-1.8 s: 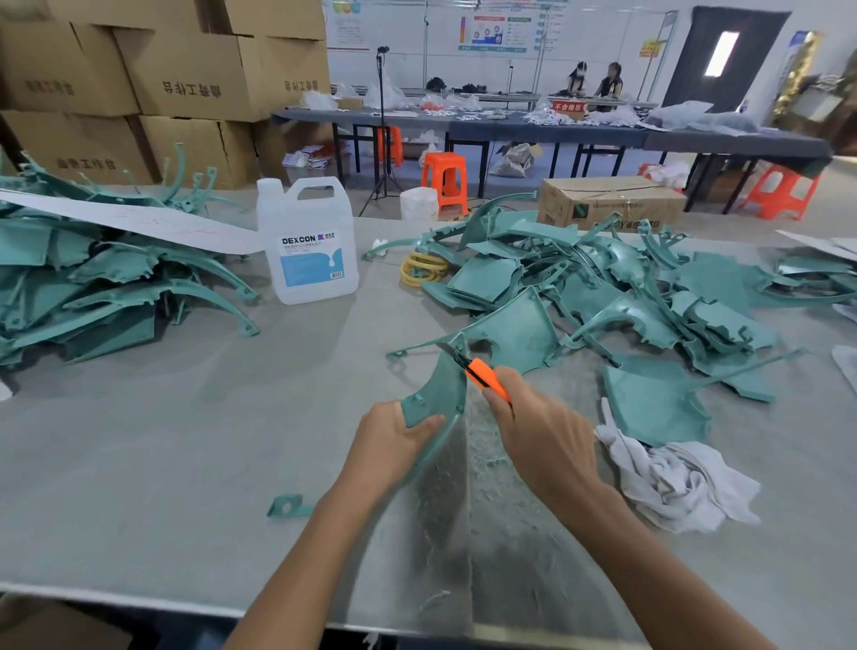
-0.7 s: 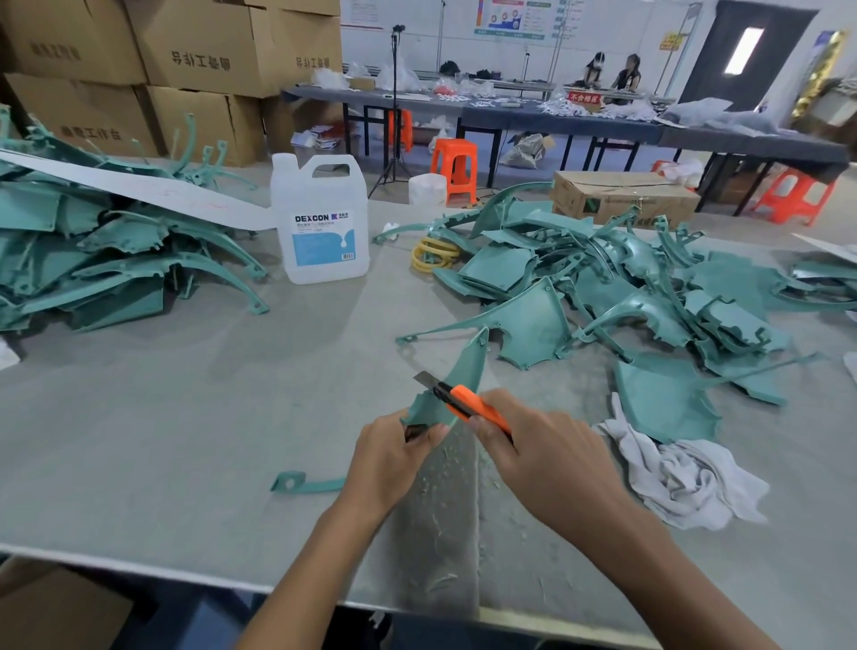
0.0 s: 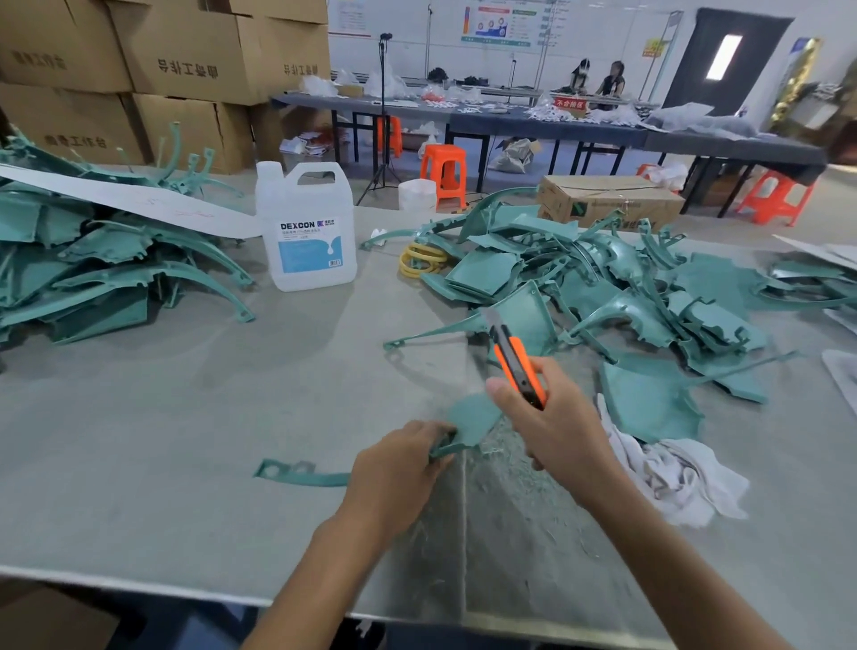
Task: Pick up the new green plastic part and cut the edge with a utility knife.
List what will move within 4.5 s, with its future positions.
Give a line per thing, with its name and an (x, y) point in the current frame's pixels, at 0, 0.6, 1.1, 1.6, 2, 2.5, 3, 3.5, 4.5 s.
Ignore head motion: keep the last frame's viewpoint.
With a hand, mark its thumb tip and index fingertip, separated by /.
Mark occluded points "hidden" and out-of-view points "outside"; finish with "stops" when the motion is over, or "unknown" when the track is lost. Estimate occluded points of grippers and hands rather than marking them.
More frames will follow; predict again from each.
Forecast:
green plastic part: (462, 422) (430, 420) (433, 400) (433, 403) stops
orange utility knife: (517, 366) (498, 395) (501, 382) (512, 445) (508, 443) (514, 440) (512, 439) (510, 444) (506, 455)
left hand: (444, 445)/(450, 422) (356, 405)/(381, 379) (442, 407)/(442, 389) (422, 405)/(433, 379) (423, 404)/(433, 379) (421, 405)/(429, 381) stops
right hand: (493, 382)/(509, 382) (481, 412)/(489, 388) (490, 388)/(489, 376) (510, 453)/(515, 442) (508, 451)/(511, 441) (509, 444)/(515, 445) (509, 441)/(520, 448) (509, 453)/(515, 448) (502, 463)/(517, 458)

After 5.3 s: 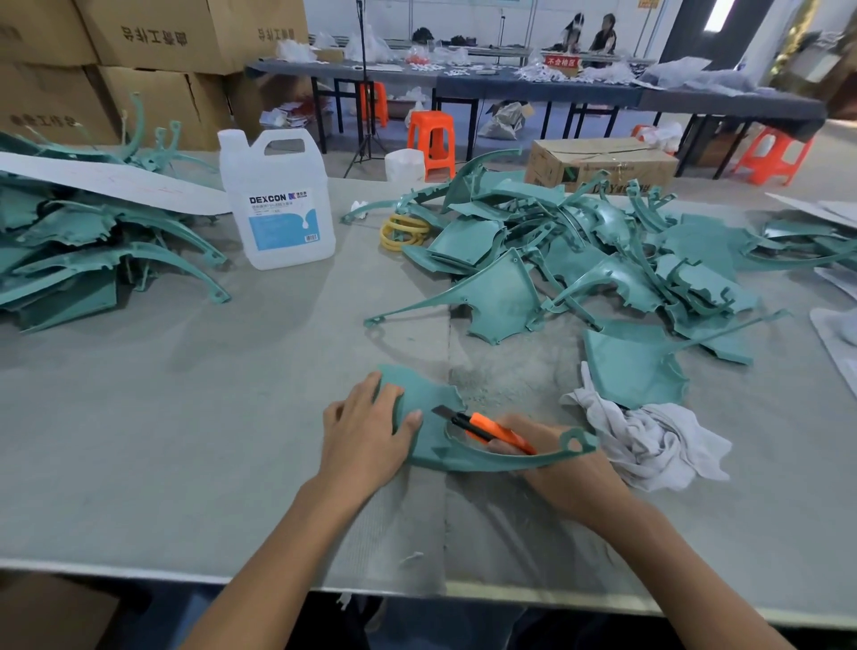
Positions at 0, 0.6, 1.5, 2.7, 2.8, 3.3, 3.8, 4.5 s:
green plastic part: (428, 425) (429, 425) (425, 419) (426, 418) (426, 418) (426, 411) (435, 389) (378, 372)
orange utility knife: (494, 430) (503, 423) (495, 438) (493, 432) (493, 431) (505, 414) (502, 433) (505, 412)
left hand: (414, 407)/(399, 390) (412, 409)/(399, 388) (413, 404)/(403, 381) (414, 404)/(404, 382) (414, 405)/(405, 383) (414, 396)/(388, 363) (425, 362)/(404, 333) (368, 330)/(364, 321)
right hand: (493, 442)/(505, 443) (500, 431)/(509, 434) (495, 444)/(494, 442) (496, 438)/(509, 442) (495, 439)/(510, 443) (503, 426)/(510, 429) (487, 396)/(471, 413) (499, 411)/(488, 406)

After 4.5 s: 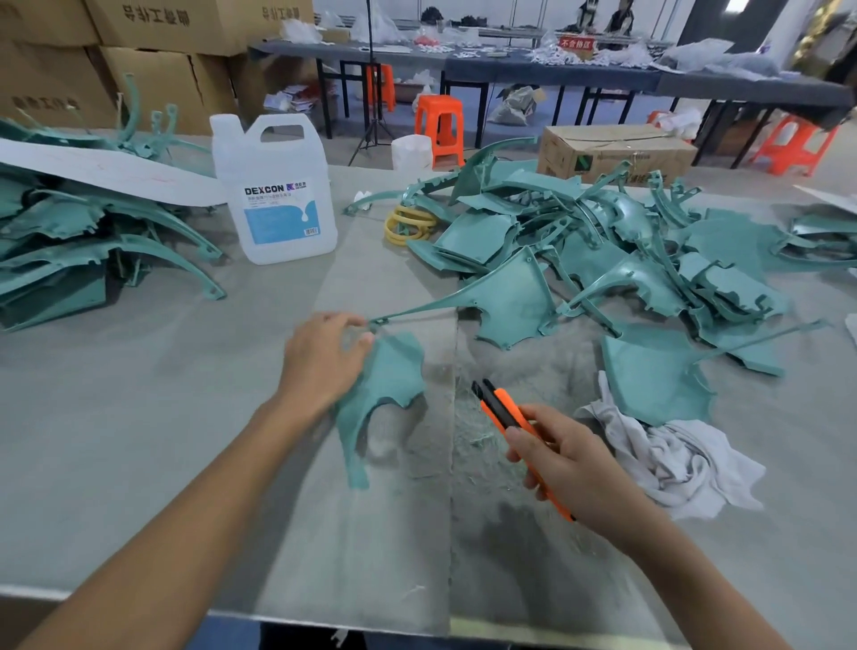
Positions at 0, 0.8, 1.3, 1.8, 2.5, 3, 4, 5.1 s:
green plastic part: (380, 379) (408, 377) stops
orange utility knife: (517, 432) (455, 463) (441, 434) (445, 397) (428, 429) (446, 394) (440, 414) (480, 421)
left hand: (370, 335)/(366, 323) (391, 357)/(398, 339) (389, 354)/(398, 337) (387, 355)/(396, 339) (386, 354)/(396, 338) (386, 352)/(395, 338) (386, 353)/(396, 337) (398, 360)/(392, 338)
right hand: (510, 430)/(499, 425) (461, 471)/(430, 450) (439, 435)/(425, 418) (444, 396)/(430, 381) (429, 429)/(413, 427) (446, 397)/(437, 384) (438, 418)/(447, 410) (461, 408)/(470, 425)

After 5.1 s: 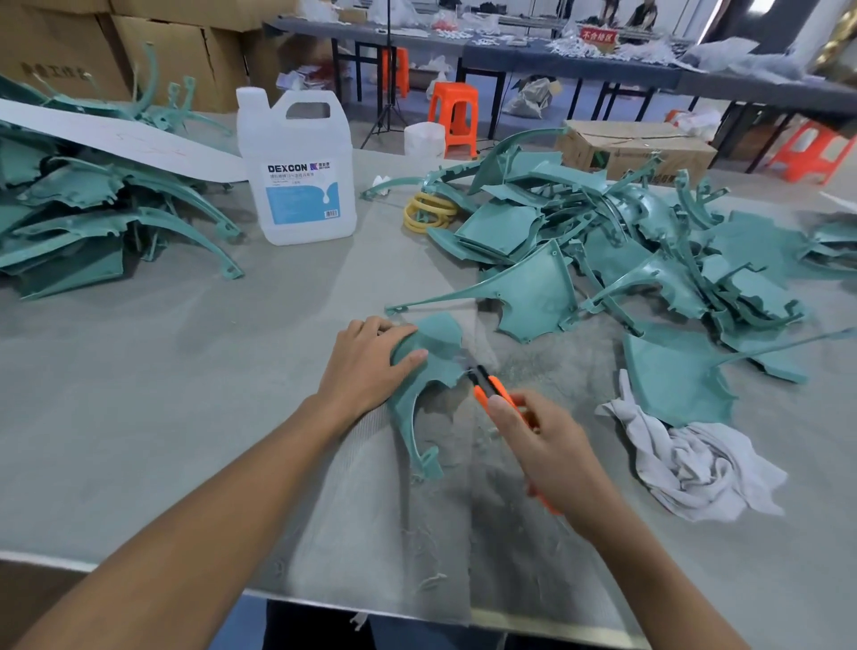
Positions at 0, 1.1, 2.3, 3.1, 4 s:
green plastic part: (427, 362) (286, 427) (291, 406) (311, 389) (322, 384)
orange utility knife: (506, 413) (548, 429) (559, 410) (522, 410) (531, 399)
left hand: (418, 348)/(412, 325) (443, 412)/(445, 407) (444, 406)/(452, 401) (449, 405)/(455, 400) (440, 409)/(452, 401)
right hand: (489, 399)/(494, 417) (536, 416)/(528, 407) (562, 408)/(545, 385) (537, 424)/(525, 398) (543, 407)/(532, 387)

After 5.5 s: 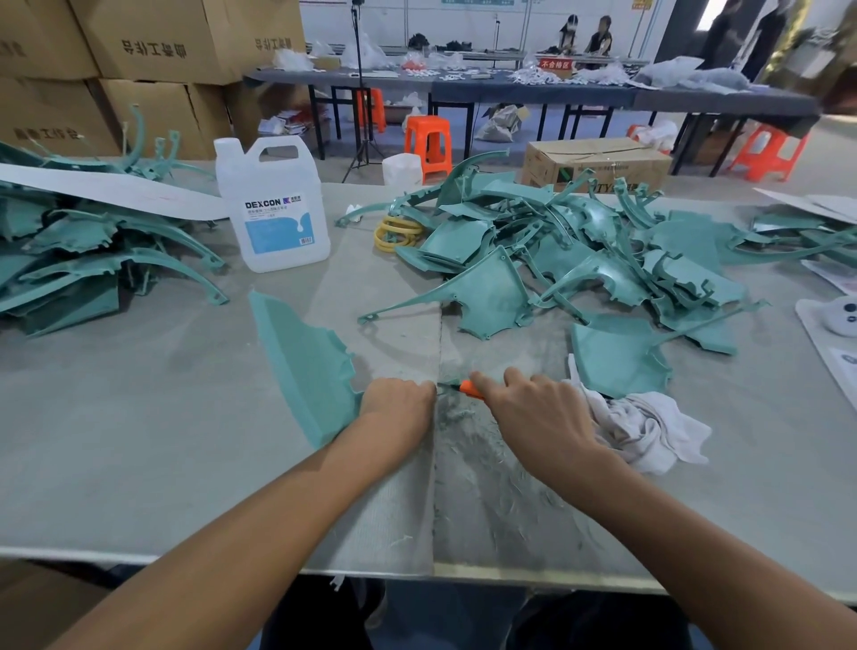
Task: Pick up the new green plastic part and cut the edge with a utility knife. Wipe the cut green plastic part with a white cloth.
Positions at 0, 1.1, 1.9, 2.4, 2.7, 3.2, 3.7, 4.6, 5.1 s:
green plastic part: (309, 371) (299, 423) (334, 430) (345, 431) (351, 447) (345, 441) (369, 385) (398, 370) (424, 381)
orange utility knife: (471, 389) (518, 427) stops
white cloth: (649, 429) (603, 410) (622, 414) (525, 393) (415, 388) (499, 315) (415, 369) (440, 333) (490, 374)
left hand: (416, 391)/(421, 385) (442, 361)/(424, 385) (318, 452)/(279, 390) (317, 408)/(333, 417) (327, 422)/(352, 414) (322, 417)/(345, 400) (359, 387)/(356, 360) (359, 378)/(401, 361) (328, 356)/(341, 401)
right hand: (502, 392)/(476, 358) (596, 433)/(610, 423) (635, 411)/(659, 431) (511, 370)/(516, 385) (428, 369)/(441, 385) (523, 268)/(512, 299) (426, 365)/(413, 362) (445, 352)/(436, 353) (448, 361)/(450, 366)

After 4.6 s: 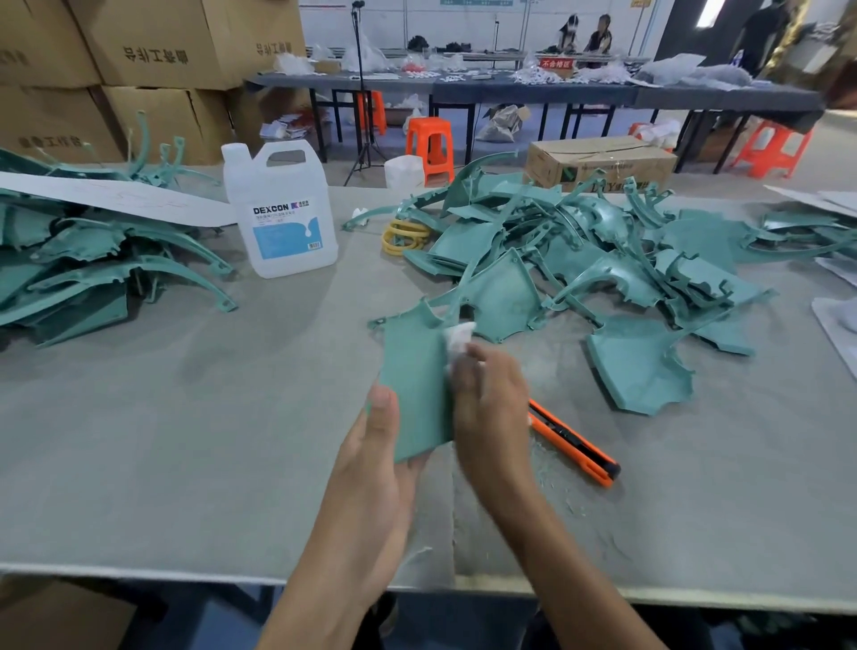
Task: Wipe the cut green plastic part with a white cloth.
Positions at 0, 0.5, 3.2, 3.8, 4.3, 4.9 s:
green plastic part: (418, 379) (443, 389) hidden hidden (418, 444) (391, 412)
white cloth: (459, 340) (511, 385) (437, 317) (399, 413) (530, 406) (519, 383)
left hand: (380, 389)/(420, 369) (346, 366)/(359, 411) unknown
right hand: (463, 359)/(453, 360) (468, 369)/(469, 373) (421, 265)/(434, 283) (372, 466)/(371, 473) (584, 341)/(571, 369) (466, 501)/(459, 493)

